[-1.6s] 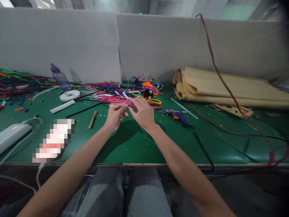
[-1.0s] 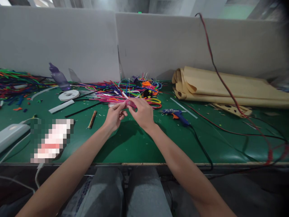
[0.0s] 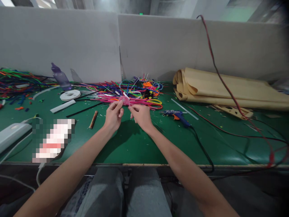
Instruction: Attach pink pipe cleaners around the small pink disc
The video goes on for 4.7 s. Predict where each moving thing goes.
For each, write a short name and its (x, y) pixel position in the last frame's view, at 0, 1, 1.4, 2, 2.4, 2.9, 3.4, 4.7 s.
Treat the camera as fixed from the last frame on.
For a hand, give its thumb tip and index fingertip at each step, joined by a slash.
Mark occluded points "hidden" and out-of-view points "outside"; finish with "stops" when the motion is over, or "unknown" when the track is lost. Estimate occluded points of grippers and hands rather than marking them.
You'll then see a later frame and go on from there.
left hand: (124, 100)/(122, 105) (129, 103)/(127, 96) (128, 102)/(127, 102) (127, 102)/(126, 102) (128, 102)/(128, 102) (129, 103)/(128, 102) (127, 102)/(126, 103) (129, 103)/(129, 103)
right hand: (129, 106)/(129, 115) (138, 102)/(134, 102) (136, 101)/(133, 102) (133, 102)/(131, 105) (131, 105)/(132, 106) (130, 107)/(134, 108) (131, 107)/(130, 107) (130, 107)/(131, 109)

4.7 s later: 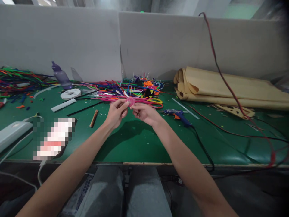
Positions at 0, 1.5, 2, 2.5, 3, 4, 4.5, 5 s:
right hand: (131, 106)/(132, 108) (133, 103)/(135, 104) (133, 103)/(132, 105) (134, 103)/(131, 105) (133, 103)/(132, 104) (131, 105)/(128, 98) (133, 104)/(134, 100) (136, 104)/(140, 103)

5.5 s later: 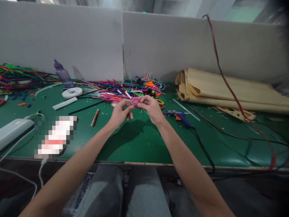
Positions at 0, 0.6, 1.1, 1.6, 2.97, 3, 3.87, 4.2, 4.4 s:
right hand: (138, 104)/(142, 102) (137, 103)/(143, 97) (137, 103)/(142, 98) (136, 103)/(141, 98) (137, 103)/(138, 104) (137, 102)/(138, 103) (135, 105)/(132, 104) (136, 105)/(133, 104) (136, 106)/(134, 105)

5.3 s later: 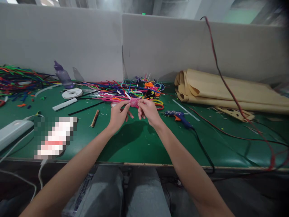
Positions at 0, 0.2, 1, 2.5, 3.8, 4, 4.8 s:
left hand: (132, 104)/(133, 103) (132, 104)/(133, 105) (133, 105)/(132, 108) (131, 103)/(130, 106) (134, 105)/(133, 107) (134, 105)/(132, 108) (126, 99)/(123, 101)
right hand: (138, 103)/(137, 103) (138, 104)/(136, 104) (137, 104)/(137, 105) (133, 106)/(133, 105) (136, 102)/(136, 104) (136, 102)/(137, 104) (138, 101)/(140, 102)

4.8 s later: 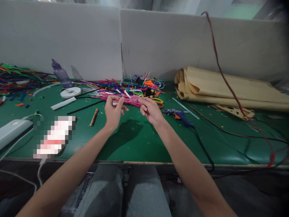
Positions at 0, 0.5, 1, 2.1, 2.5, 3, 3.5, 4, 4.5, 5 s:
left hand: (125, 97)/(122, 99) (131, 101)/(131, 104) (131, 102)/(130, 106) (132, 102)/(130, 103) (132, 103)/(130, 103) (132, 103)/(132, 103) (133, 106)/(132, 103) (133, 105)/(132, 103) (133, 104)/(131, 106) (130, 101)/(126, 103)
right hand: (138, 99)/(139, 100) (134, 102)/(134, 103) (131, 103)/(135, 105) (133, 103)/(132, 101) (134, 103)/(134, 103) (134, 103)/(133, 101) (135, 103)/(136, 102) (136, 103)/(134, 100) (135, 101)/(136, 103) (138, 98)/(139, 99)

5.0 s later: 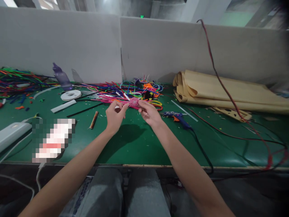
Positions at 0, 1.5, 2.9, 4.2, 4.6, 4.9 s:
right hand: (137, 101)/(138, 102) (134, 104)/(134, 104) (129, 108)/(130, 108) (132, 106)/(133, 104) (132, 105)/(134, 103) (133, 104)/(135, 104)

